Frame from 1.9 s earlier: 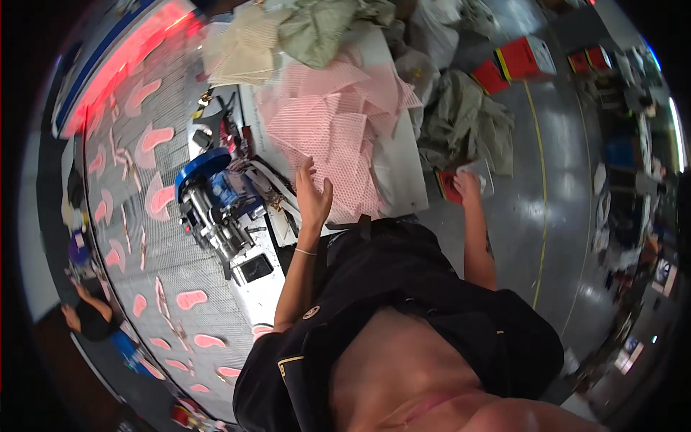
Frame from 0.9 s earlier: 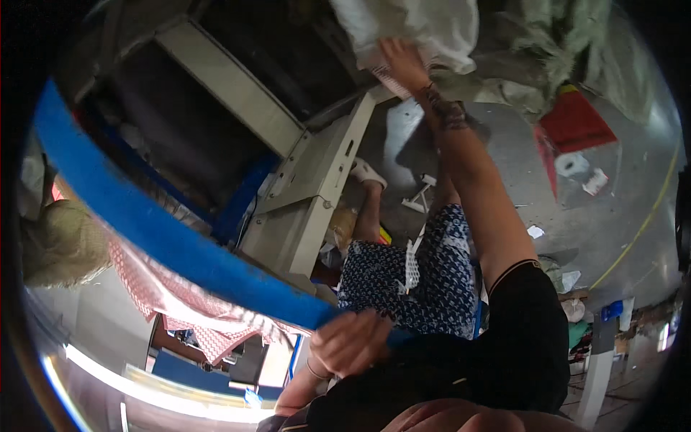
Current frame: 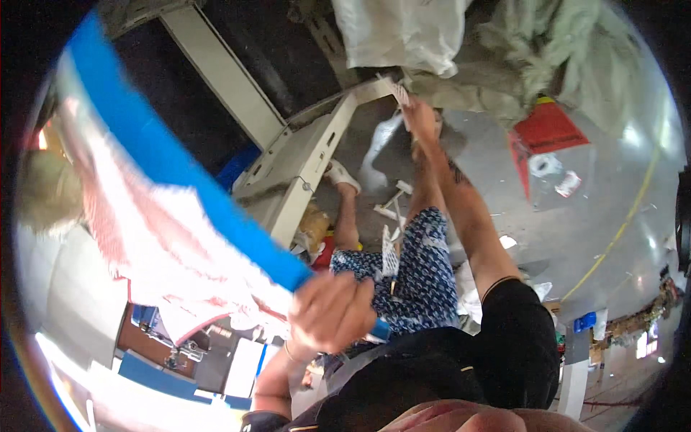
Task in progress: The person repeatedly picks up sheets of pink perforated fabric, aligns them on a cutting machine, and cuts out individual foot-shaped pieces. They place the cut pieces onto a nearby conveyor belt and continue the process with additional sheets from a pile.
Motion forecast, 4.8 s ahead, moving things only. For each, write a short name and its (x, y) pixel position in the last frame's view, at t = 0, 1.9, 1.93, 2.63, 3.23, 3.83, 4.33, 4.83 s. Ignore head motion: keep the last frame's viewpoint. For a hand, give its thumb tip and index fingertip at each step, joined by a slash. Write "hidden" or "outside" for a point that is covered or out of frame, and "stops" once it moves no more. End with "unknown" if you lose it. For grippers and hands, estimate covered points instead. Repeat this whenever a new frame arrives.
pink perforated fabric sheet: (399, 94) (231, 343) (231, 342) (230, 336) (235, 343) (223, 337) (236, 352) (235, 408)
left hand: (361, 299)/(367, 285) (211, 330)/(214, 327) (210, 330)/(214, 327) (237, 339)/(239, 331) (246, 346)/(247, 338) (229, 338)/(230, 332) (236, 356)/(233, 345) (239, 410)/(227, 409)
right hand: (409, 108)/(411, 100) (229, 358)/(230, 351) (227, 356)/(227, 349) (209, 342)/(214, 333) (224, 353)/(226, 343) (207, 343)/(212, 337) (219, 372)/(218, 363) (220, 408)/(204, 396)

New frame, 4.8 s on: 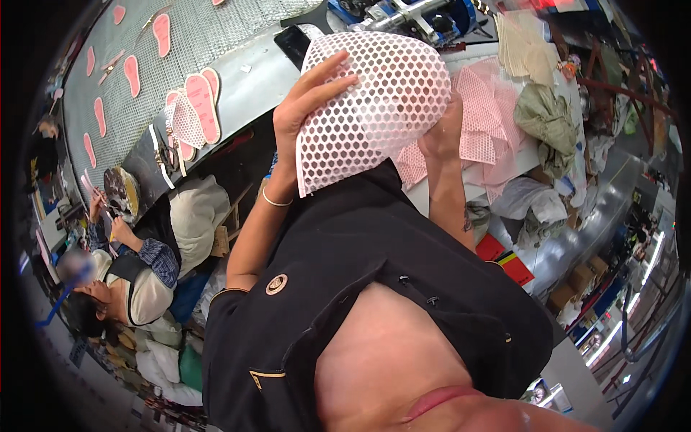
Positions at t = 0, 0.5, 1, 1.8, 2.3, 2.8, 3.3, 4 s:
pink perforated fabric sheet: (367, 106) (381, 108) (384, 85) (392, 89) (319, 43) (250, 10) outside outside
left hand: (351, 108)/(358, 78) (369, 88)/(373, 99) (365, 61)/(369, 71) (369, 67)/(375, 79) (281, 38)/(296, 47) (247, 5)/outside outside (269, 49)/(257, 24)
right hand: (411, 96)/(416, 62) (405, 119)/(408, 117) (400, 93)/(400, 91) (401, 103)/(403, 105) (342, 63)/(352, 55) outside outside (266, 33)/(266, 16)

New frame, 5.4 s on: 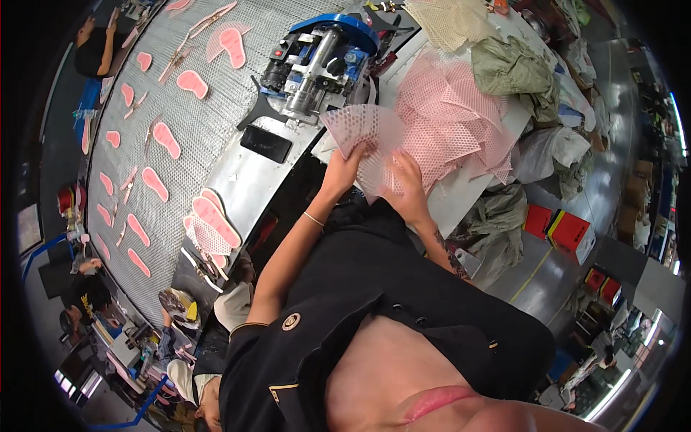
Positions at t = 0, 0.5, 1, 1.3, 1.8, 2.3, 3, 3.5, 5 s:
pink perforated fabric sheet: (367, 140) (373, 151) (360, 158) (345, 150) (312, 134) (312, 154) (311, 137) (301, 130) (175, 85)
pink insole: (193, 83) (193, 83) (193, 83) (193, 83) (193, 83) (193, 83) (193, 83) (193, 83) (221, 54)
left hand: (367, 149)/(373, 139) (325, 145)/(337, 133) (323, 127)/(328, 130) (302, 121)/(309, 126) (295, 150)/(293, 144) (294, 175)/(297, 166) (307, 158)/(319, 154) (298, 144)/(317, 135) (176, 90)/(171, 86)
right hand: (390, 180)/(390, 158) (395, 139)/(387, 135) (381, 173)/(378, 177) (361, 158)/(356, 158) (319, 121)/(319, 126) (328, 150)/(329, 140) (327, 123)/(325, 120) (319, 120)/(320, 118) (232, 66)/(230, 47)

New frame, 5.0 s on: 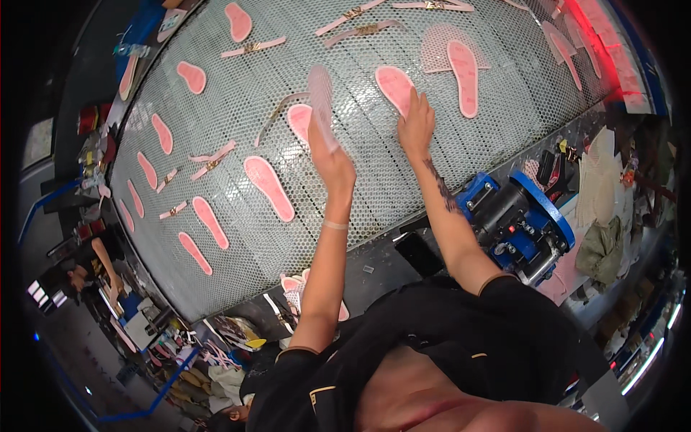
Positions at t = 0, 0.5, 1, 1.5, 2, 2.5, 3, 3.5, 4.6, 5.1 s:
pink perforated fabric sheet: (322, 108) (401, 83) stops
pink perforated fabric sheet: hidden hidden hidden (483, 299) (480, 293) (519, 318) (491, 328) (489, 317) (462, 275) (462, 285)
pink insole: (396, 90) (417, 85) (449, 151) stops
left hand: (336, 134)/(323, 117) (374, 202)/(351, 176) (369, 265)/(353, 246) (423, 287)/(426, 266) (456, 312)/(467, 293) (461, 322)/(472, 309) (479, 342)/(492, 341) (484, 311)/(485, 293) (457, 287)/(457, 280) (458, 309)/(457, 299)
right hand: (405, 117)/(415, 91) (418, 128)/(438, 102) (420, 314)/(420, 300) (480, 317)/(488, 319) (478, 307)/(480, 306) (512, 332)/(517, 328) (512, 343)/(509, 328) (509, 334)/(513, 323) (495, 286)/(491, 281) (488, 301)/(485, 295)

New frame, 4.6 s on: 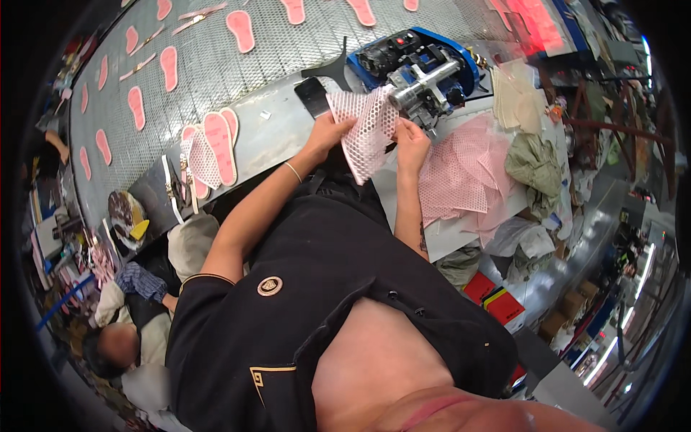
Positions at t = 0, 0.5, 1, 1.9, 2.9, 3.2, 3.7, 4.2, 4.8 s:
pink perforated fabric sheet: (364, 129) (365, 139) (362, 116) (269, 99) outside (326, 1) stops
pink perforated fabric sheet: hidden hidden hidden hidden hidden hidden hidden (450, 203) (447, 158)
pink insole: (294, 9) (294, 9) (294, 9) (294, 9) outside outside (349, 13) stops
left hand: (355, 119)/(356, 118) (358, 149)/(357, 147) (362, 134)/(378, 149) (270, 105)/(273, 103) (316, 9)/outside (305, 73)/(291, 44) (287, 118)/(282, 118) (322, 144)/(316, 156) (413, 170)/(423, 169)
right hand: (399, 120)/(395, 121) (394, 140)/(390, 136) (404, 119)/(404, 118) (314, 42)/(327, 29) (346, 21)/(366, 14) (329, 20)/(345, 7) (326, 164)/(314, 155) (462, 210)/(465, 218) (448, 190)/(451, 181)

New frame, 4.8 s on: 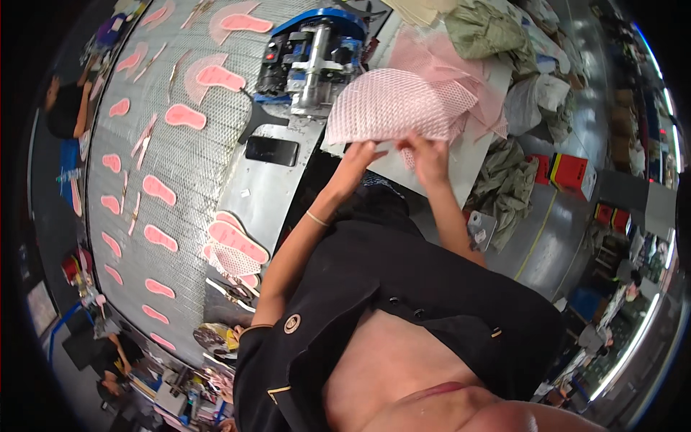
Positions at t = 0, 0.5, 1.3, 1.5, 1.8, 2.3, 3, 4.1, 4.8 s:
pink perforated fabric sheet: (389, 108) (365, 151) (349, 147) (323, 139) (310, 144) (293, 142) (188, 150) (154, 128) (170, 117)
pink insole: (186, 117) (186, 117) (186, 117) (186, 117) (186, 117) (186, 117) (186, 117) (206, 94) (183, 122)
left hand: (369, 145)/(380, 134) (349, 140)/(360, 142) (322, 116)/(336, 123) (300, 120)/(312, 123) (309, 150)/(318, 152) (301, 148)/(323, 145) (204, 171)/(186, 155) (181, 133)/(165, 122) (239, 200)/(222, 192)
right hand: (413, 133)/(411, 122) (392, 155)/(388, 148) (370, 157)/(368, 157) (347, 143)/(345, 145) (331, 120)/(334, 122) (322, 119)/(328, 125) (209, 119)/(198, 100) (224, 110)/(219, 89) (214, 166)/(206, 151)

